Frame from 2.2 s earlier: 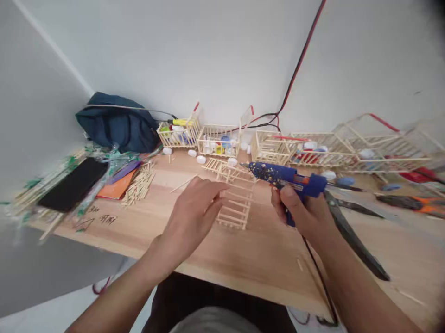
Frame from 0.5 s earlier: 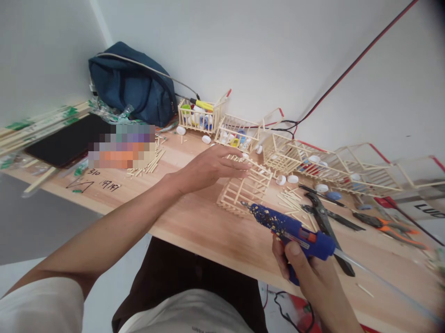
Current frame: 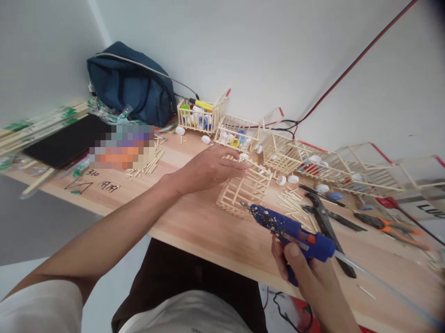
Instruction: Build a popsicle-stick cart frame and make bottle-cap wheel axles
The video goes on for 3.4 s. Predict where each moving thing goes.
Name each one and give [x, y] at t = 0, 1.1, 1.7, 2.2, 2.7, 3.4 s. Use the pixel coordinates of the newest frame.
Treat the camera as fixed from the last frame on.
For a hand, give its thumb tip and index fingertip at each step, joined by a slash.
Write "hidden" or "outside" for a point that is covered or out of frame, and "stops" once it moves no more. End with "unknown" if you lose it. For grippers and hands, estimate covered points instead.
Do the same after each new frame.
blue hot glue gun: [296, 234] [285, 231] stops
right hand: [283, 242]/[278, 259] [273, 239]/[274, 263] stops

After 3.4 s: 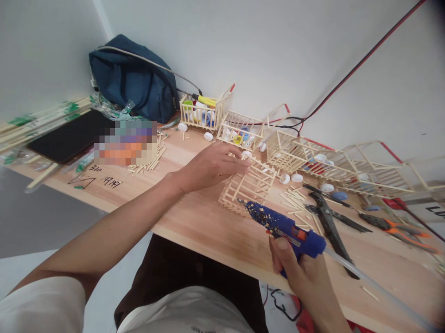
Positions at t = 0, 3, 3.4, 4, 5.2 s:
blue hot glue gun: [289, 230] [397, 259] stops
left hand: [239, 171]/[248, 172] [237, 164]/[248, 170] [233, 157]/[245, 160] [230, 158]/[240, 161] [226, 156]/[235, 161]
right hand: [274, 237]/[281, 267] [396, 281]/[404, 271] [374, 216]/[370, 204] [252, 181]/[241, 183] [246, 185]/[239, 189]

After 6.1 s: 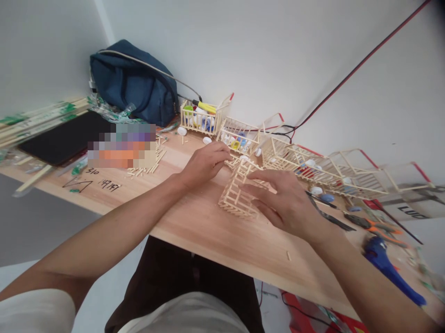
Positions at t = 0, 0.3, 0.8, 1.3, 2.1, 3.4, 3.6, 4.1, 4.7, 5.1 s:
thin wooden stick: hidden hidden hidden hidden hidden hidden hidden [193, 167] [202, 164] [205, 186]
left hand: [225, 158]/[232, 163] [225, 159]/[232, 164] [225, 159]/[232, 163] [224, 159]/[232, 164] [222, 158]/[231, 162] [221, 157]/[230, 162] [220, 156]/[230, 160] [183, 111]/[197, 107] [183, 167]/[190, 168] [206, 198]/[197, 194]
right hand: [254, 199]/[242, 189] [248, 215]/[238, 195] [246, 219]/[241, 187] [241, 221]/[237, 186] [234, 224]/[231, 186] [235, 223]/[233, 184] [237, 223]/[234, 183] [268, 234]/[265, 179] [295, 269]/[291, 232] [306, 218]/[293, 199]

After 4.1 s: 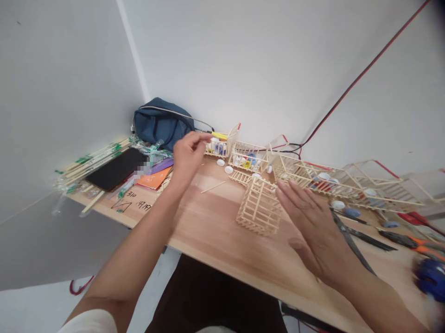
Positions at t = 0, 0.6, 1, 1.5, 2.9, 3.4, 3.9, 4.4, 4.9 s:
thin wooden stick: [213, 187] [220, 183] [226, 202] [305, 272] hidden hidden hidden [267, 227] [271, 224]
left hand: [203, 143]/[214, 140] [203, 187]/[208, 187] [227, 213]/[218, 210] [278, 292]/[280, 298] [256, 185]/[270, 184] [256, 185]/[269, 186] [254, 185]/[269, 188] [255, 183]/[269, 186] [263, 249]/[272, 248]
right hand: [285, 245]/[276, 194] [322, 285]/[311, 245] [325, 231]/[309, 214] [293, 275]/[284, 277] [275, 198]/[274, 191] [274, 196]/[272, 196] [273, 196]/[270, 199] [269, 201]/[269, 203] [270, 200]/[269, 202]

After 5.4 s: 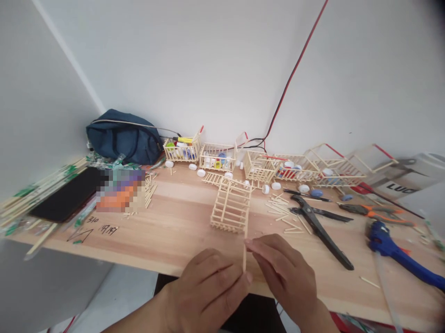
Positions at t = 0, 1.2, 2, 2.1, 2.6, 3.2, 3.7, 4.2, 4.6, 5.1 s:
thin wooden stick: [245, 256] [237, 210] [237, 211] [237, 212] [230, 215] [232, 214] [234, 227] [219, 189] [209, 164] [199, 167]
left hand: [239, 294]/[252, 280] [206, 191]/[223, 185] [210, 194]/[226, 185] [209, 194]/[225, 181] [209, 194]/[225, 186] [204, 194]/[224, 187] [217, 225]/[226, 220] [227, 224]/[227, 213] [213, 170]/[212, 160] [212, 179]/[209, 178]
right hand: [259, 254]/[247, 247] [243, 208]/[232, 205] [241, 208]/[231, 205] [241, 208]/[231, 205] [241, 209]/[231, 206] [239, 205]/[236, 207] [252, 221]/[250, 222] [304, 220]/[303, 196] [405, 260]/[405, 253] unknown

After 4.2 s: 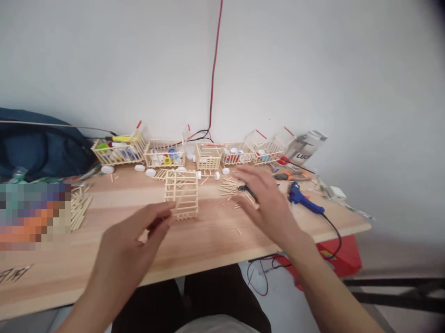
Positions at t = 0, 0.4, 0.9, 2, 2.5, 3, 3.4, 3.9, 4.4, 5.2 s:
blue hot glue gun: [296, 193] [297, 195] hidden [251, 185] [259, 169] [231, 178] [223, 179] stops
thin wooden stick: [159, 185] [146, 162] [132, 167] [239, 203] [131, 153] [139, 163] [144, 163] [143, 159] stops
left hand: [170, 217]/[171, 208] [152, 168]/[149, 157] [151, 177]/[146, 177] [264, 205]/[260, 220] [144, 154]/[152, 167] [142, 159]/[151, 170] [147, 162]/[152, 172] [149, 163]/[150, 176] [148, 163]/[151, 175] [147, 163]/[152, 173]
right hand: [236, 195]/[233, 175] [307, 205]/[307, 200] unknown

